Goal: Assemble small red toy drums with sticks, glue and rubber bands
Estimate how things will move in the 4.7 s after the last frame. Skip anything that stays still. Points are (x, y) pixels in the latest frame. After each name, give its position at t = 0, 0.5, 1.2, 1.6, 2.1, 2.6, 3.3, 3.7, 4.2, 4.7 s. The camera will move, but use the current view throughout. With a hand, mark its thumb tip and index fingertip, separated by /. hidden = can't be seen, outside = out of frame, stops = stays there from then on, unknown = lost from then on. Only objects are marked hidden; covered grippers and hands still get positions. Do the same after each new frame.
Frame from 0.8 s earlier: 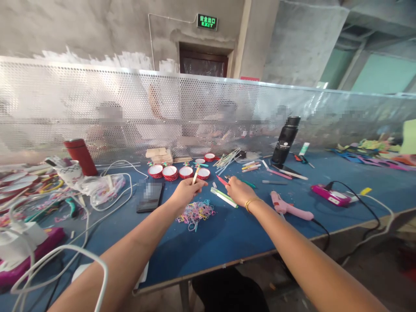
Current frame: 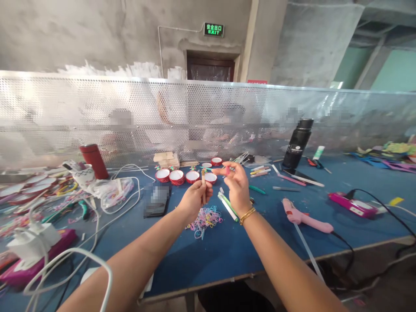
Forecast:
flat wooden craft stick: (203, 185) (212, 193) (214, 195) (215, 196) (210, 190) stops
pink marker pen: (228, 171) (225, 181) (234, 175) (235, 167) (211, 159) (227, 180) (225, 182) (230, 183) (227, 185) (226, 185)
left hand: (209, 183)/(210, 187) (220, 187)/(217, 198) (223, 193)/(220, 201) (223, 195)/(221, 203) (216, 187)/(215, 194) (218, 187)/(217, 195) (219, 189)/(218, 197) (215, 188)/(217, 196) (219, 188)/(218, 196) (219, 188)/(218, 197)
right hand: (225, 176)/(224, 168) (212, 184)/(220, 178) (239, 169)/(228, 169) (228, 162)/(222, 159) (204, 157)/(203, 157) (221, 176)/(220, 177) (217, 178)/(219, 180) (221, 179)/(223, 185) (218, 181)/(220, 185) (218, 181)/(220, 185)

